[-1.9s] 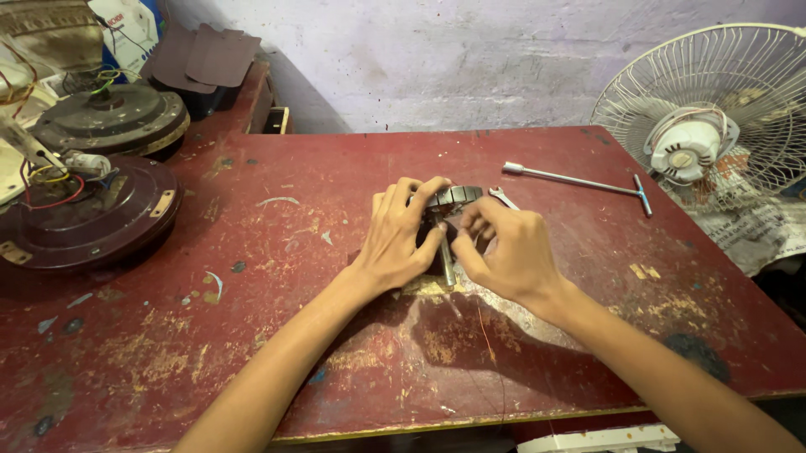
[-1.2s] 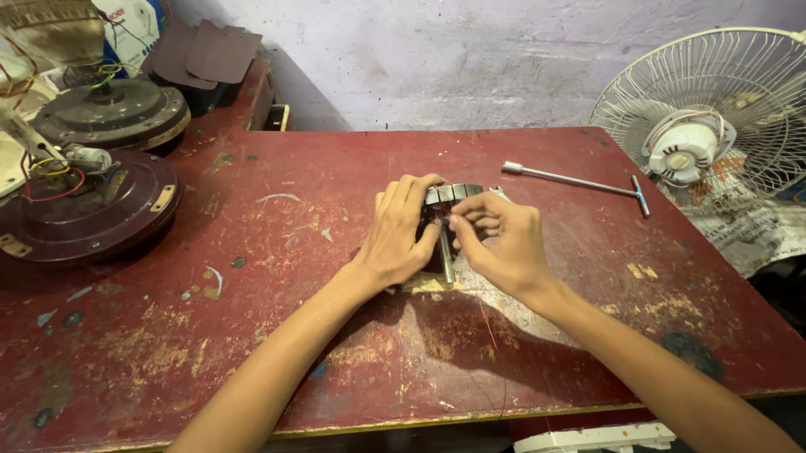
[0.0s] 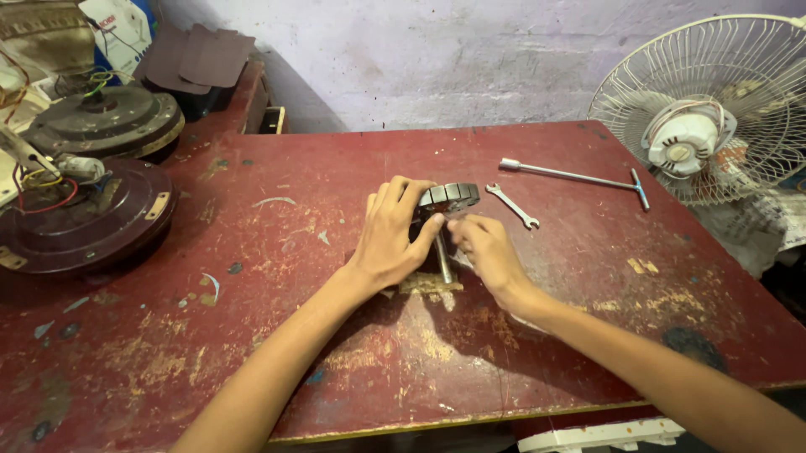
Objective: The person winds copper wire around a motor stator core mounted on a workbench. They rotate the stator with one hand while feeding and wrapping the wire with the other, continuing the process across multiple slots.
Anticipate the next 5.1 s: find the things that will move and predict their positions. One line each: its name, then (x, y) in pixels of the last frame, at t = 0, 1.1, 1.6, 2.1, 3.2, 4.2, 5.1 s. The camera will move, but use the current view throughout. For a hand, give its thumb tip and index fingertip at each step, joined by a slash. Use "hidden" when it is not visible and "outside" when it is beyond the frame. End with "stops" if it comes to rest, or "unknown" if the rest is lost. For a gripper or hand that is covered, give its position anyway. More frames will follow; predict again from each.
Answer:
thin copper wire: (469, 264) (486, 321) (510, 309) (519, 299) (489, 271) (466, 229) (444, 260)
left hand: (439, 219)/(431, 187) (439, 211)/(426, 186) (433, 215)/(431, 183) (445, 215)/(432, 187) (445, 209)/(428, 190) (441, 208)/(426, 189) (434, 195)/(437, 222)
right hand: (454, 222)/(458, 242) (446, 224)/(465, 252) (447, 235)/(473, 239) (459, 195)/(467, 189) (472, 179)/(466, 208) (483, 167)/(472, 179) (466, 301)/(458, 307)

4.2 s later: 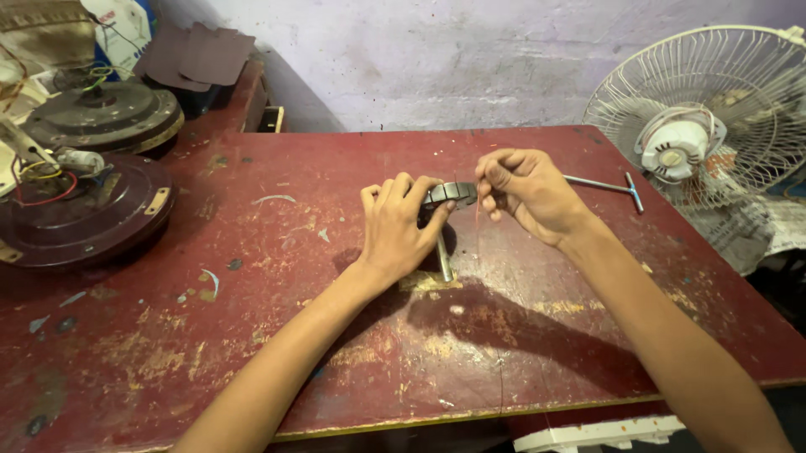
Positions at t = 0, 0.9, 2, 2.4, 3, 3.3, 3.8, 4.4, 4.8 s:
thin copper wire: (477, 226) (455, 256) (513, 225) (510, 272) (473, 288) (449, 316) (445, 304) (422, 312) (416, 324)
left hand: (452, 205)/(437, 186) (447, 191)/(448, 219) (444, 209)/(444, 180) (448, 212)/(443, 184) (444, 213)/(453, 177) (451, 209)/(439, 174) (449, 209)/(435, 188) (434, 213)/(435, 188) (437, 211)/(435, 187)
right hand: (495, 165)/(483, 176) (477, 297)/(469, 304) (517, 150)/(531, 135) (481, 181)/(480, 182) (477, 164)/(476, 160) (465, 184)/(461, 175) (453, 206)/(454, 198) (445, 219)/(457, 227) (442, 235)/(460, 240)

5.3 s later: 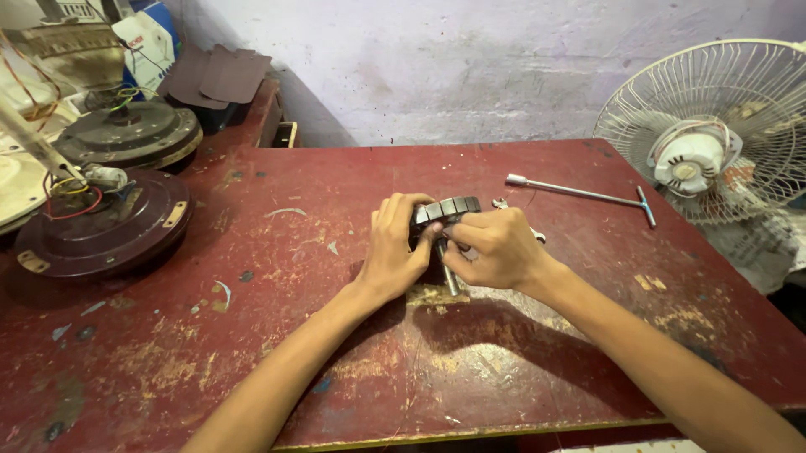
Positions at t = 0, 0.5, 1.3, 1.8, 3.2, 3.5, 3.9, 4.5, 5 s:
thin copper wire: (428, 327) (470, 300) (470, 264) (494, 225) (543, 302) (544, 306) (535, 308) (538, 297) (531, 296)
left hand: (437, 227)/(430, 203) (443, 224)/(431, 202) (447, 224)/(434, 202) (452, 223)/(432, 205) (435, 235)/(467, 208) (453, 236)/(464, 200) (468, 222)/(464, 186) (438, 181)/(439, 176) (420, 188)/(435, 183)
right hand: (452, 247)/(465, 248) (480, 202)/(482, 201) (476, 189)/(474, 181) (523, 174)/(511, 178) (471, 253)/(492, 259) (471, 245)/(493, 249) (469, 254)/(489, 260) (458, 256)/(491, 264) (479, 244)/(512, 247)

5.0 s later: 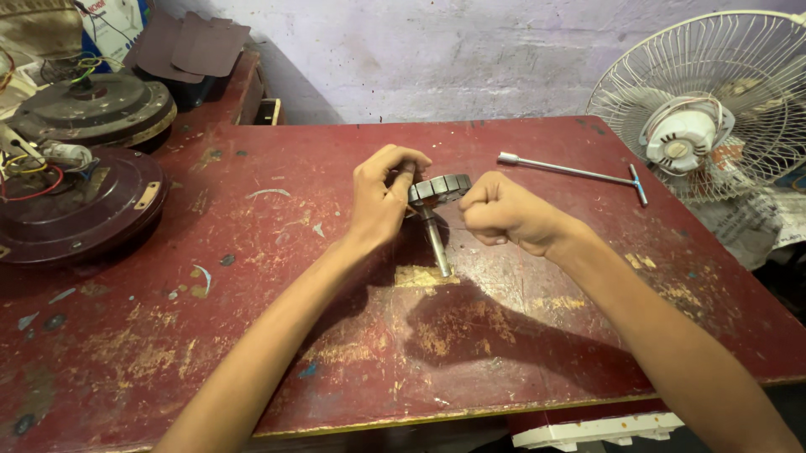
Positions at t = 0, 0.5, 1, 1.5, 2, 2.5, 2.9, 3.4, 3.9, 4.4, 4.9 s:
thin copper wire: (523, 277) (527, 266) (531, 287) (535, 290) (521, 305) (499, 320) (514, 302) (536, 256) (526, 260) (530, 261) (520, 270)
left hand: (409, 167)/(424, 161) (413, 190)/(431, 180) (433, 215)/(438, 181) (438, 201)/(439, 179) (434, 208)/(437, 182) (439, 208)/(436, 181) (436, 205)/(430, 179) (437, 208)/(427, 180) (445, 213)/(427, 180) (442, 201)/(422, 183) (435, 201)/(419, 186)
right hand: (470, 224)/(504, 227) (510, 187)/(547, 184) (474, 260)/(500, 237) (479, 273)/(496, 245) (467, 284)/(477, 265) (451, 296)/(459, 280) (453, 281)/(480, 258) (489, 182)/(545, 184) (507, 137)/(557, 181) (513, 149)/(558, 181) (509, 165)/(524, 178)

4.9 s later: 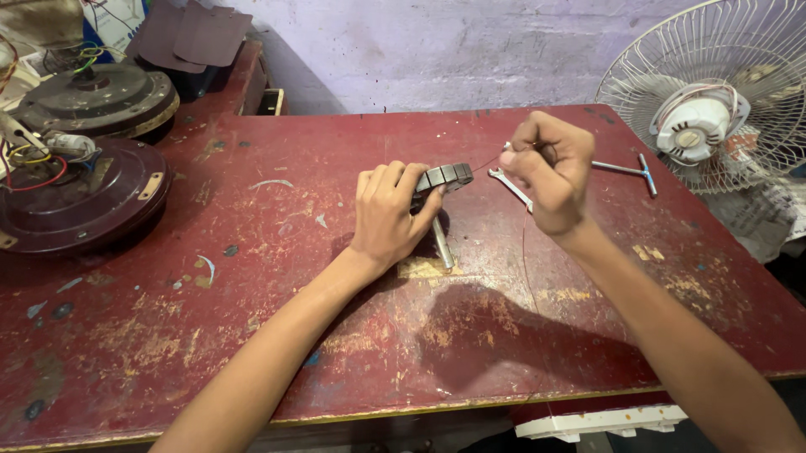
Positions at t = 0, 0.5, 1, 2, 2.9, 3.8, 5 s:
thin copper wire: (524, 258) (513, 250) (513, 249) (520, 305) (497, 300) (512, 309) (496, 306)
left hand: (440, 189)/(425, 173) (443, 189)/(427, 171) (443, 191)/(473, 164) (460, 188)/(434, 131) (428, 199)/(434, 167) (443, 188)/(436, 169) (445, 196)/(442, 162)
right hand: (515, 152)/(531, 166) (490, 135)/(483, 143) (497, 134)/(488, 166) (506, 136)/(544, 181) (473, 197)/(494, 221) (463, 219)/(489, 220) (466, 250)/(477, 250)

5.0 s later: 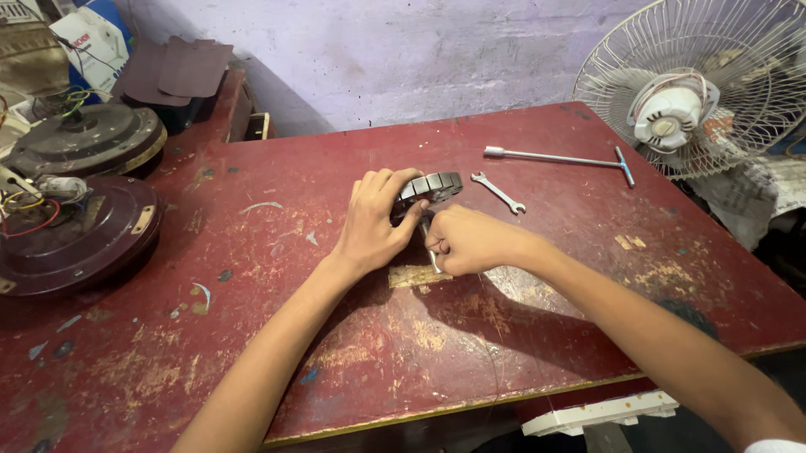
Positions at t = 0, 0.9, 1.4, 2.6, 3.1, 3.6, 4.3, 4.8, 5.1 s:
thin copper wire: (484, 308) (476, 278) (485, 266) (523, 232) (516, 240) (516, 250) (498, 244) (482, 235) (472, 224)
right hand: (450, 256)/(460, 256) (455, 224)/(461, 242) (449, 210)/(465, 229) (473, 136)/(473, 136) (462, 129)/(464, 128) (463, 151)/(458, 145) (442, 147)/(448, 141) (415, 155)/(414, 148) (412, 153)/(412, 146)

